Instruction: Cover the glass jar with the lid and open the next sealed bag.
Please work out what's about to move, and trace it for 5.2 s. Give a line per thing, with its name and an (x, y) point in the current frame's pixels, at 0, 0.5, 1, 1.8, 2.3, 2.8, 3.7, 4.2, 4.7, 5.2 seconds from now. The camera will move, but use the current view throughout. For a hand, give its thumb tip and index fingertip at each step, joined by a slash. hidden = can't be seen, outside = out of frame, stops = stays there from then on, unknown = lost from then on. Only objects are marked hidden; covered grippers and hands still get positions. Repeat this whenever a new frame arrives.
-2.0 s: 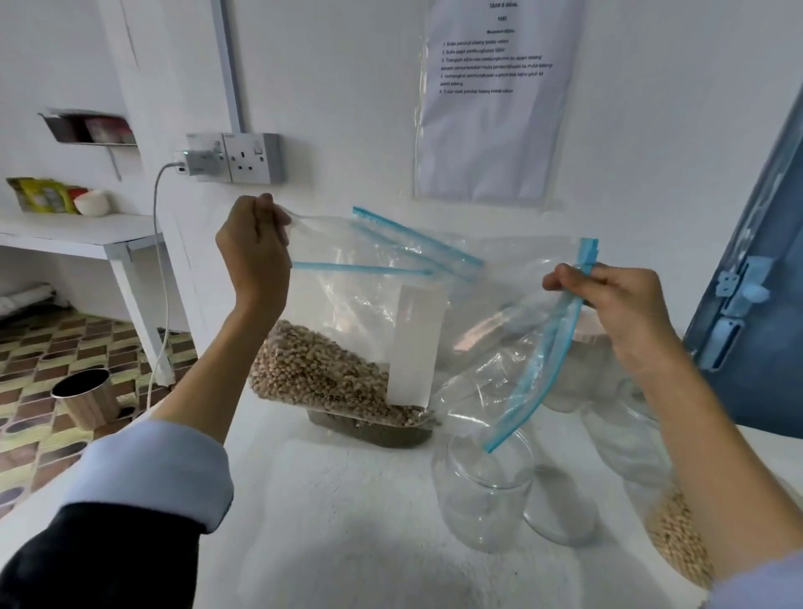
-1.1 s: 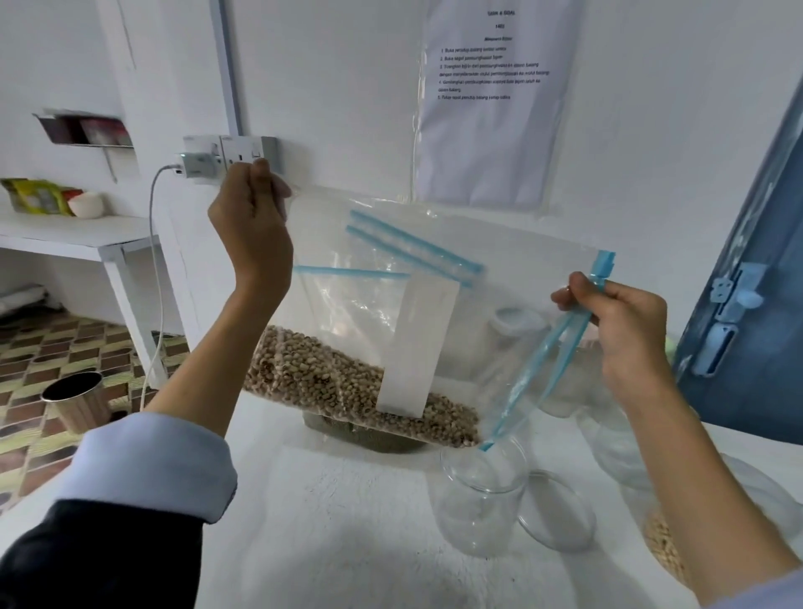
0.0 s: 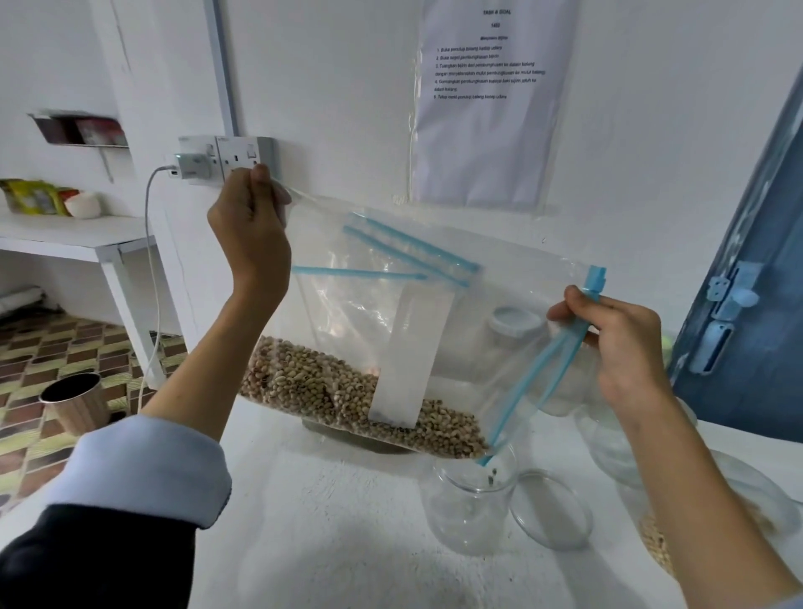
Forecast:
clear zip bag of beans with blue seal: (406, 326) (401, 327) (382, 322) (369, 324) (367, 314) (352, 315) (343, 320) (342, 314) stops
left hand: (258, 167)/(281, 196) (250, 167)/(275, 198) (204, 159)/(236, 193) (195, 172)/(227, 205) (189, 168)/(218, 202) (163, 164)/(193, 199) (158, 162)/(188, 191) (158, 153)/(189, 187) (148, 153)/(180, 185) (155, 155)/(184, 184)
right hand: (563, 288)/(556, 305) (557, 283)/(549, 301) (543, 252)/(529, 281) (521, 259)/(509, 288) (519, 248)/(506, 277) (502, 244)/(486, 280) (493, 247)/(482, 278) (497, 246)/(484, 276) (491, 245)/(479, 273) (490, 247)/(477, 276)

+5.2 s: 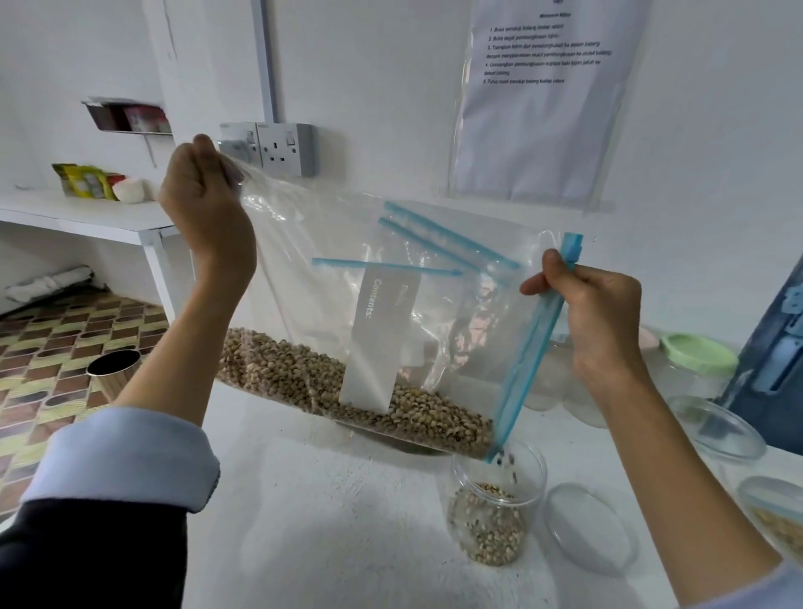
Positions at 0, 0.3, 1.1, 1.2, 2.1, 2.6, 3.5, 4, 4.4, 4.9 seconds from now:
left hand: (201, 139)/(229, 170) (200, 133)/(231, 170) (195, 126)/(225, 169) (196, 129)/(230, 169) (199, 136)/(235, 171) (199, 136)/(235, 171) (194, 109)/(228, 152) (177, 130)/(213, 167) (172, 136)/(210, 171) (172, 147)/(205, 178)
right hand: (547, 246)/(532, 276) (559, 244)/(542, 274) (556, 244)/(540, 275) (549, 249)/(534, 280) (554, 254)/(538, 285) (544, 257)/(529, 288) (552, 242)/(539, 275) (542, 236)/(528, 267) (536, 240)/(523, 271) (529, 241)/(515, 273)

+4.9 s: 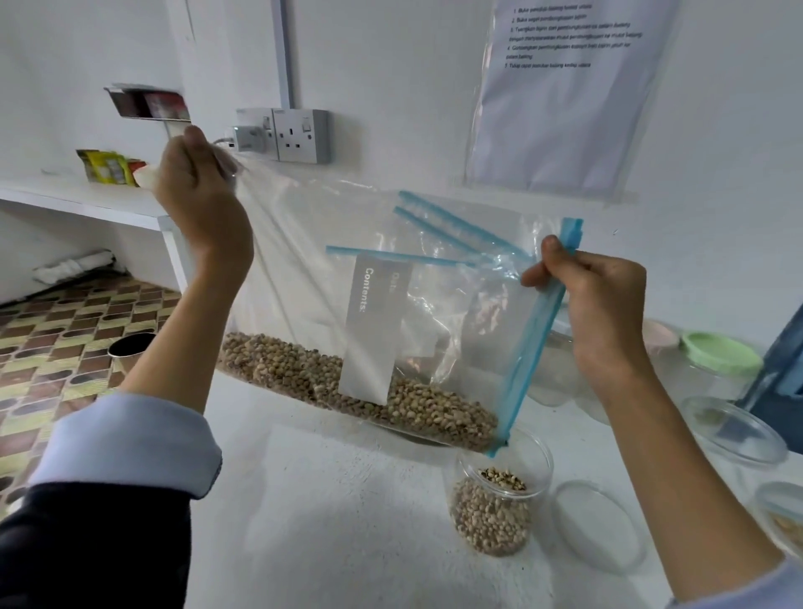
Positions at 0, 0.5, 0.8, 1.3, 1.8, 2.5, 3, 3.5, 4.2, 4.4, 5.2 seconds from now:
left hand: (189, 130)/(221, 162) (193, 130)/(227, 163) (197, 129)/(228, 162) (196, 131)/(228, 163) (208, 133)/(235, 165) (214, 132)/(245, 167) (208, 131)/(241, 166) (213, 131)/(244, 163) (209, 120)/(243, 156) (207, 119)/(238, 152) (204, 111)/(233, 146)
right hand: (548, 232)/(532, 265) (560, 232)/(539, 264) (550, 235)/(531, 267) (560, 241)/(540, 273) (561, 243)/(540, 275) (561, 250)/(542, 281) (564, 247)/(546, 279) (558, 256)/(542, 284) (566, 255)/(550, 283) (569, 245)/(553, 274) (553, 238)/(539, 266)

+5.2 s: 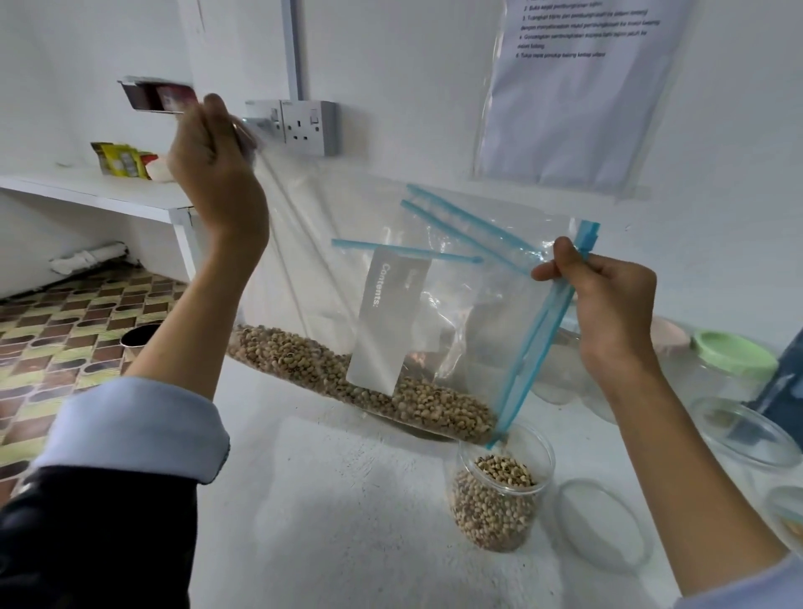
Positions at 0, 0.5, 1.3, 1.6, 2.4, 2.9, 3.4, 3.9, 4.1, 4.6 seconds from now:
clear zip bag of beans with blue seal: (391, 294) (391, 293) (376, 284) (376, 283) (391, 277) (389, 288) (402, 283) (382, 290) (380, 288) (394, 283)
left hand: (208, 100)/(237, 135) (197, 101)/(230, 139) (172, 69)/(204, 120) (173, 75)/(207, 118) (189, 77)/(217, 121) (208, 90)/(233, 129) (215, 80)/(243, 124) (198, 68)/(222, 120) (194, 66)/(219, 122) (195, 79)/(225, 123)
right hand: (560, 232)/(545, 261) (568, 235)/(550, 265) (550, 222)/(532, 251) (548, 222)/(533, 249) (572, 215)/(557, 243) (556, 231)/(546, 254) (584, 231)/(564, 264) (557, 235)/(539, 264) (548, 233)/(533, 260) (566, 228)/(550, 254)

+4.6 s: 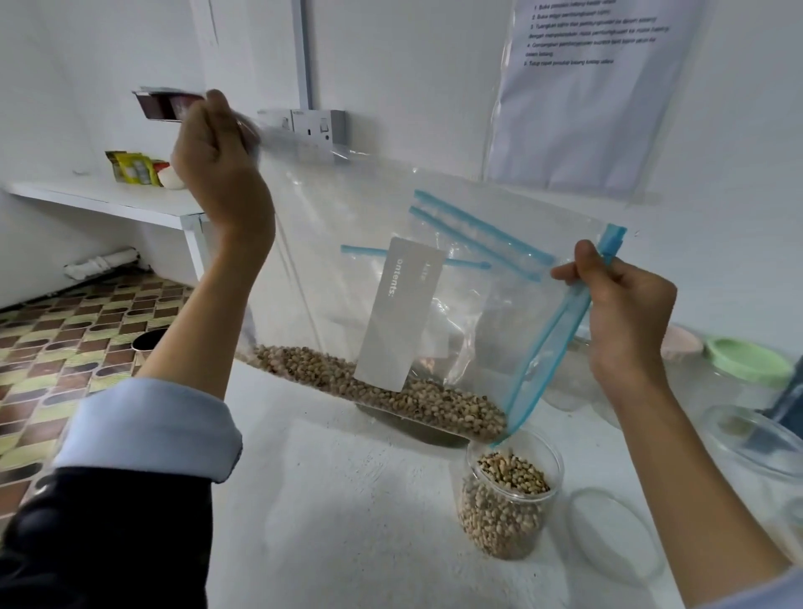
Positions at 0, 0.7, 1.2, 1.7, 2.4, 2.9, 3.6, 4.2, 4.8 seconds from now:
clear zip bag of beans with blue seal: (405, 290) (402, 296) (409, 291) (409, 295) (405, 287) (419, 292) (411, 287) (420, 288) (426, 294)
left hand: (212, 93)/(241, 135) (224, 85)/(251, 134) (218, 86)/(245, 132) (233, 86)/(263, 133) (223, 67)/(252, 123) (249, 81)/(271, 122) (236, 68)/(261, 109) (255, 69)/(281, 113) (270, 63)/(293, 107)
right hand: (577, 235)/(561, 261) (577, 246)/(560, 274) (577, 247)/(565, 268) (582, 251)/(570, 274) (585, 238)/(560, 268) (607, 247)/(576, 281) (609, 246)/(575, 285) (621, 246)/(587, 281) (628, 259)/(591, 294)

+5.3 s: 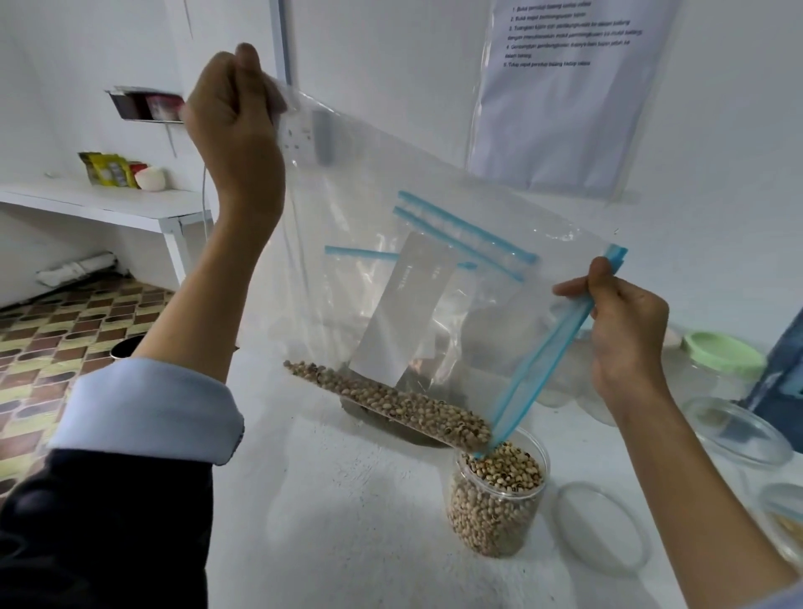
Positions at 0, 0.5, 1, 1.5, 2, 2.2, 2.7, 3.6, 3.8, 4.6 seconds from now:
clear zip bag of beans with blue seal: (409, 286) (427, 294) (419, 296) (411, 304) (424, 303) (429, 305) (426, 307) (437, 291) (444, 293) (466, 291)
left hand: (238, 32)/(267, 86) (267, 45)/(292, 103) (253, 28)/(285, 94) (235, 29)/(270, 95) (243, 30)/(277, 99) (254, 25)/(285, 91) (253, 15)/(285, 92) outside/(309, 67) (308, 7)/(325, 75) outside/(390, 47)
right hand: (597, 254)/(564, 282) (623, 264)/(589, 292) (616, 271)/(583, 302) (616, 272)/(582, 304) (631, 274)/(594, 305) (634, 276)/(598, 307) (636, 279)/(599, 311) (637, 265)/(599, 292) (640, 266)/(603, 292) (651, 289)/(615, 313)

